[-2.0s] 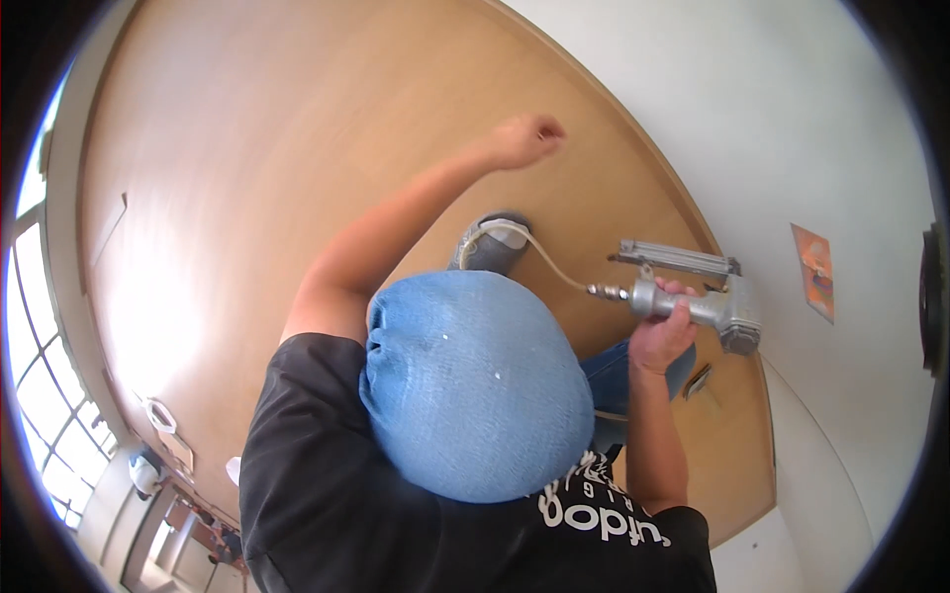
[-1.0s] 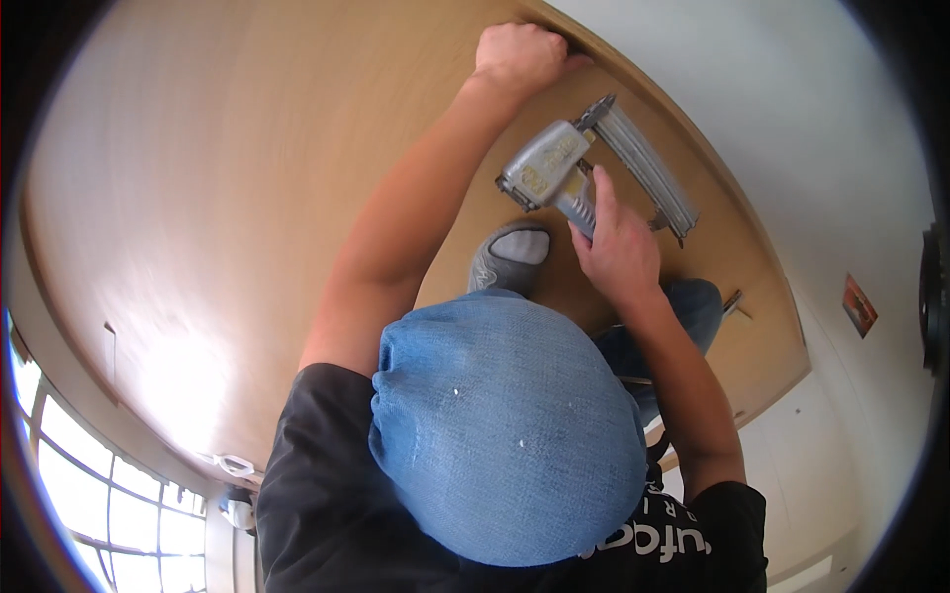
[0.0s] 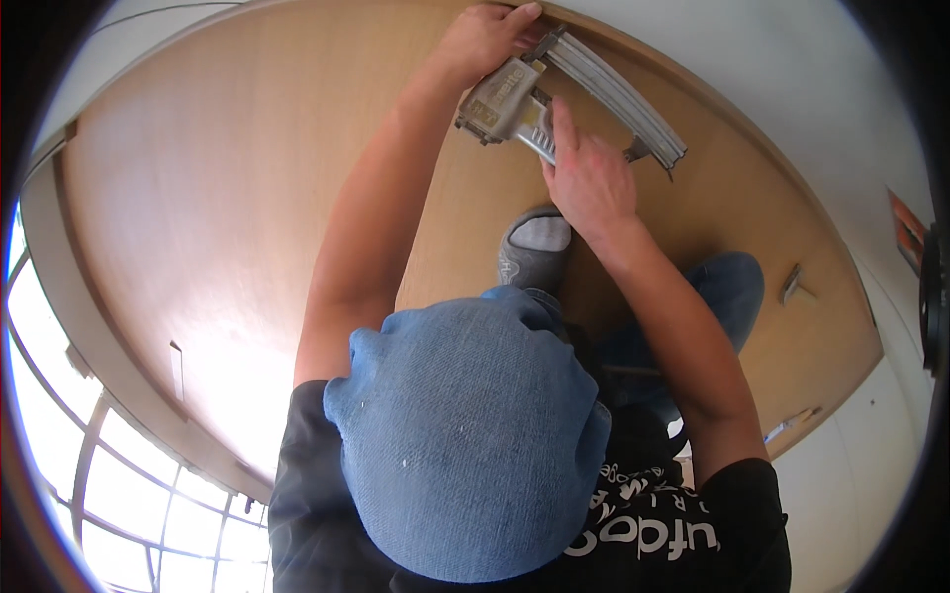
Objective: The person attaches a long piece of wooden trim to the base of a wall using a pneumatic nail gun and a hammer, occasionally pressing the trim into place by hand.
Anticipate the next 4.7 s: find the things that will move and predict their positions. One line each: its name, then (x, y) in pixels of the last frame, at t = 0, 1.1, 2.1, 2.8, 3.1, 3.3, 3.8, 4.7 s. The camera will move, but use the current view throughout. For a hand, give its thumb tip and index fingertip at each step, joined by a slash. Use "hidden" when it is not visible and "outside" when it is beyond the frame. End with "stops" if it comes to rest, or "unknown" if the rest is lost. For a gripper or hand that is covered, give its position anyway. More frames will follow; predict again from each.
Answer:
silver pneumatic nail gun: (546, 104) hidden (549, 131) (543, 124) stops
long wooden trim strip: (609, 36) (615, 44) (619, 49) (587, 35) (604, 42) (607, 36) (602, 39) (596, 35)
left hand: (534, 7)/(539, 33) (546, 13)/(550, 37) (535, 8)/(538, 33) (557, 40)/(515, 50) (556, 33)/(511, 43) (551, 29)/(506, 37) (545, 26)/(500, 37) (523, 26)/(505, 25)

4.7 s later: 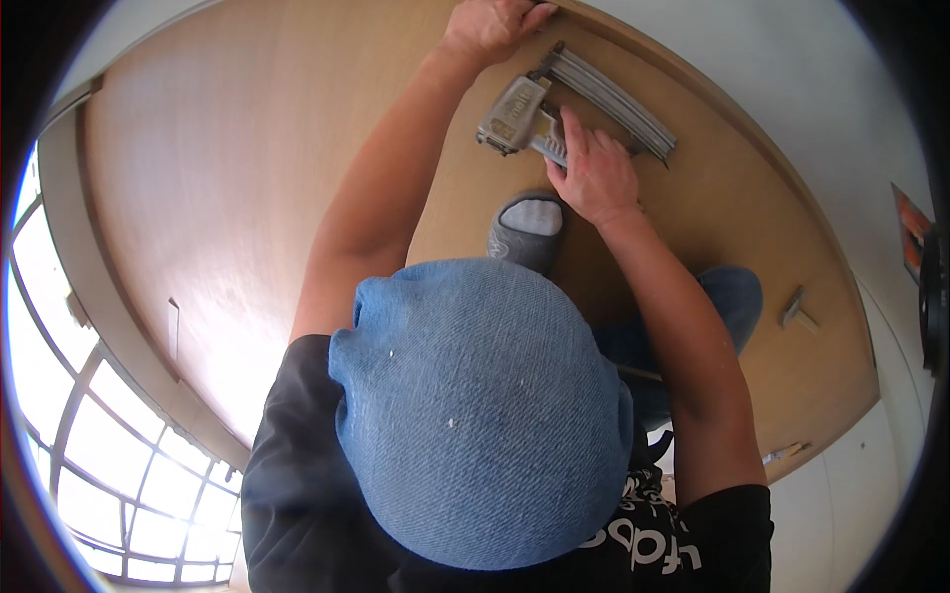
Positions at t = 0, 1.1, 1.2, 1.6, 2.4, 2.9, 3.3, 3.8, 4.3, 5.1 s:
silver pneumatic nail gun: (552, 110) (551, 106) (552, 106) (552, 112) (553, 113) (561, 130) (561, 130) (565, 120) (617, 137) (598, 149)
left hand: (542, 17)/(524, 15) (569, 22)/(525, 32) (566, 23)/(522, 30) (569, 31)/(530, 40) (546, 22)/(506, 21) (548, 27)/(507, 35) (553, 22)/(517, 26) (501, 76)/(499, 83) (578, 89)/(578, 85) (530, 28)/(509, 23)
right hand: (554, 161)/(566, 108) (553, 159)/(565, 103) (555, 158)/(568, 102) (561, 160)/(564, 106) (538, 161)/(560, 105) (678, 98)/(665, 95) (683, 87)/(670, 83) (578, 176)/(592, 141) (620, 196)/(629, 158) (763, 260)/(771, 241)

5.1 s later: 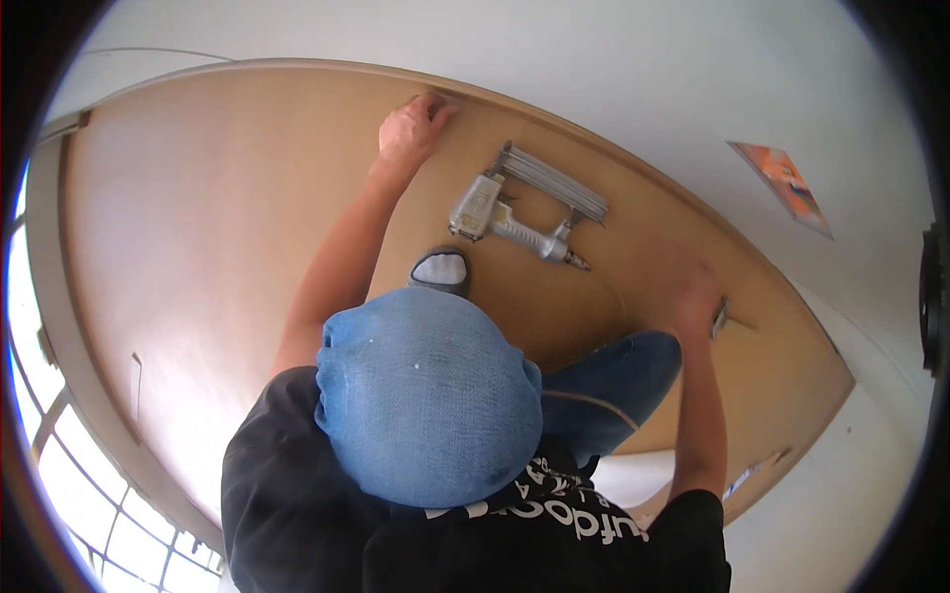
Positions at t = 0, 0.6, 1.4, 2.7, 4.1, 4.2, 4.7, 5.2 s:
claw hammer with pale handle: (726, 319) (719, 317) (493, 151) (492, 184) (698, 336) (692, 337) (676, 354) (678, 354)
long wooden trim strip: (527, 113) (524, 109) (493, 101) (484, 102) (518, 109) (516, 105) (526, 112) (583, 137)
left hand: (457, 107)/(442, 103) (463, 94)/(434, 104) (475, 96)/(447, 110) (471, 90)/(446, 105) (522, 124)/(510, 118) (513, 121)/(502, 117) (505, 117)/(501, 117) (451, 161)/(451, 155)
right hand: (687, 287)/(693, 269) (714, 323)/(722, 315) (509, 164)/(522, 142) (522, 207)/(534, 177) (680, 356)/(697, 348) (678, 356)/(696, 348) (673, 357)/(689, 348) (669, 356)/(686, 348)

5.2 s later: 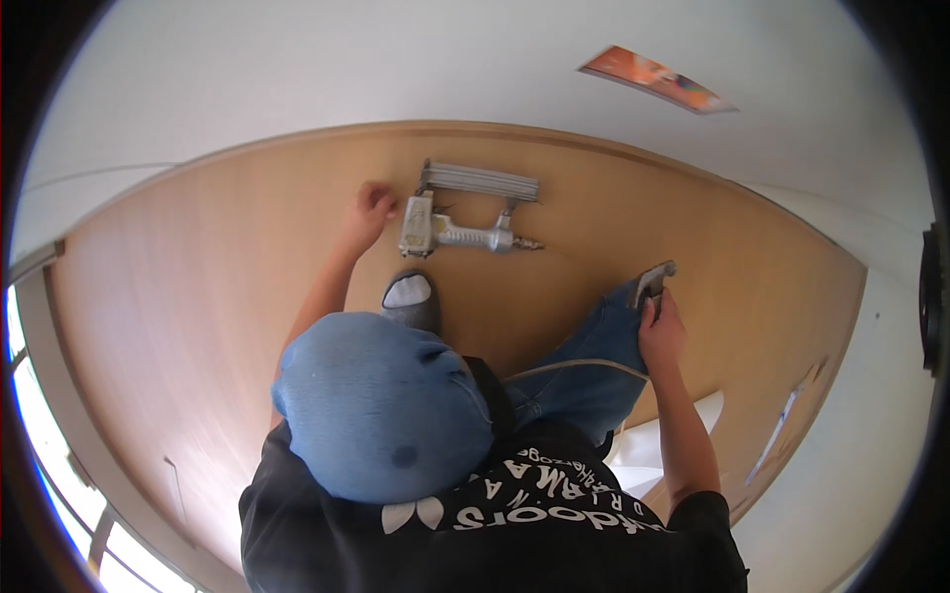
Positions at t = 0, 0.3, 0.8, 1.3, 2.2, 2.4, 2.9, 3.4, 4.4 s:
silver pneumatic nail gun: (457, 215) (457, 215) (457, 215) (457, 215) (457, 215) (457, 215) (457, 215) (457, 215) (509, 191)
claw hammer with pale handle: (655, 294) (646, 297) (651, 278) (685, 288) hidden (780, 60) (707, 347) (671, 341) (635, 429)
left hand: (389, 198)/(388, 192) (308, 184)/(313, 165) unknown
right hand: (650, 300)/(665, 287) (646, 304)/(661, 292) (644, 303)/(652, 293) (651, 370)/(655, 313) outside/(535, 499) (595, 366)/(573, 246) (702, 367)/(705, 346) (667, 337)/(675, 335) (633, 425)/(635, 429)

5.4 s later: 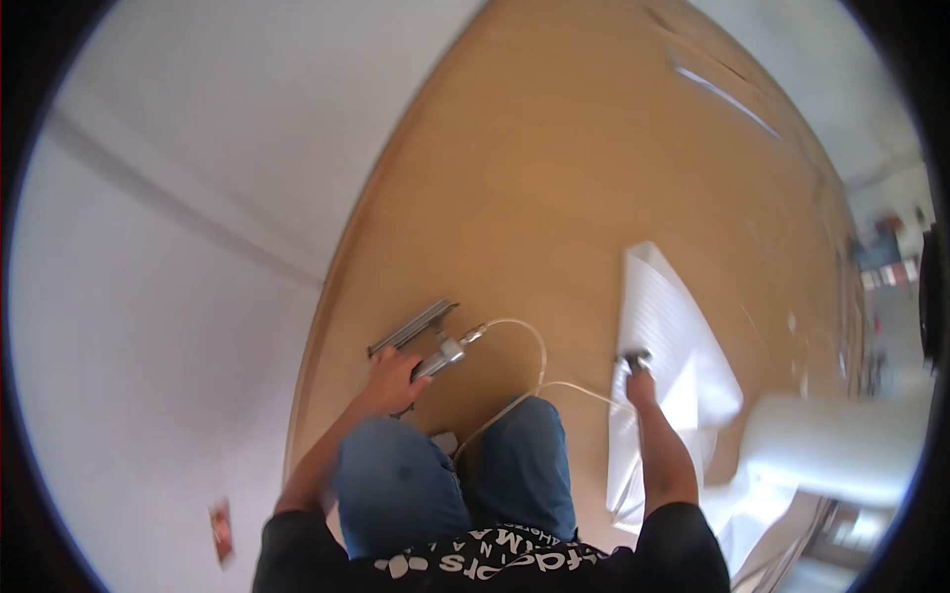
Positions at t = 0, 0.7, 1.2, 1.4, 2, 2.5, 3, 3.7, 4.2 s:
silver pneumatic nail gun: (422, 347) (503, 277) (747, 221) (756, 219) (661, 193) (667, 179) (629, 296) (604, 194) (608, 181)
claw hammer with pale handle: (637, 371) (559, 322) (648, 263) (647, 264) (674, 249) (686, 204) (647, 327) (625, 217) (630, 207)
long wooden trim strip: (321, 326) (321, 326) (321, 326) (321, 326) (321, 326) (321, 326) (321, 326) (368, 302) (426, 304)
left hand: (428, 381)/(422, 367) (476, 319)/(468, 291) (655, 280)/(666, 249) (666, 265)/(670, 247) (529, 264)/(534, 229) (538, 257)/(541, 243) (375, 264)/(363, 246) (393, 331)/(385, 320) (463, 323)/(448, 298)
right hand: (626, 374)/(633, 370) (558, 329)/(552, 287) (668, 291)/(664, 268) (664, 300)/(656, 278) (666, 257)/(666, 256) (683, 218)/(687, 206) (635, 327)/(644, 327) (617, 226)/(623, 212) (622, 213)/(628, 201)

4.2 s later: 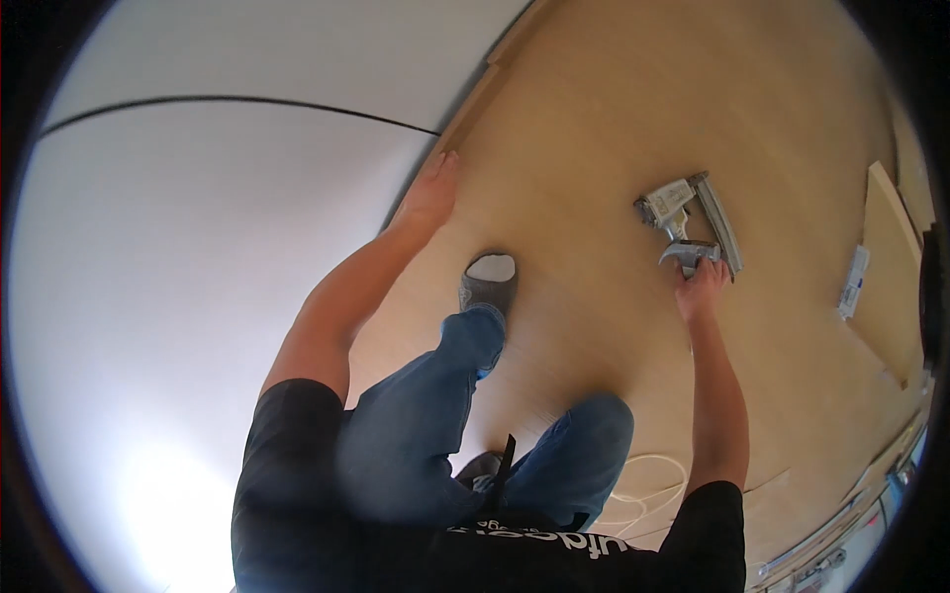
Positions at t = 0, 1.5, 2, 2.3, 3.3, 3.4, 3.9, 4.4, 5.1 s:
silver pneumatic nail gun: (686, 216) (683, 210) (683, 210) (683, 210) (687, 205) (682, 203) (692, 206) (685, 196) (674, 402)
claw hammer with pale handle: (692, 267) (507, 112) (505, 116) (604, 195) (665, 225) (661, 223) (656, 220) (655, 205) (634, 408)
long wooden trim strip: (439, 154) (454, 127) (440, 132) (449, 127) (433, 77) stops
left hand: (447, 190)/(458, 164) (454, 165)/(470, 135) (448, 165)/(460, 138) (449, 162)/(460, 136) (480, 156)/(491, 129) (482, 144)/(492, 119) (480, 98)/(495, 70) (462, 127)/(475, 107) (491, 524)/(540, 520)
right hand: (678, 262)/(696, 261) (498, 111)/(498, 121) (487, 114)/(490, 126) (591, 208)/(610, 203) (658, 237)/(678, 225) (657, 235)/(675, 224) (644, 235)/(663, 226) (639, 222)/(656, 211) (637, 401)/(638, 405)

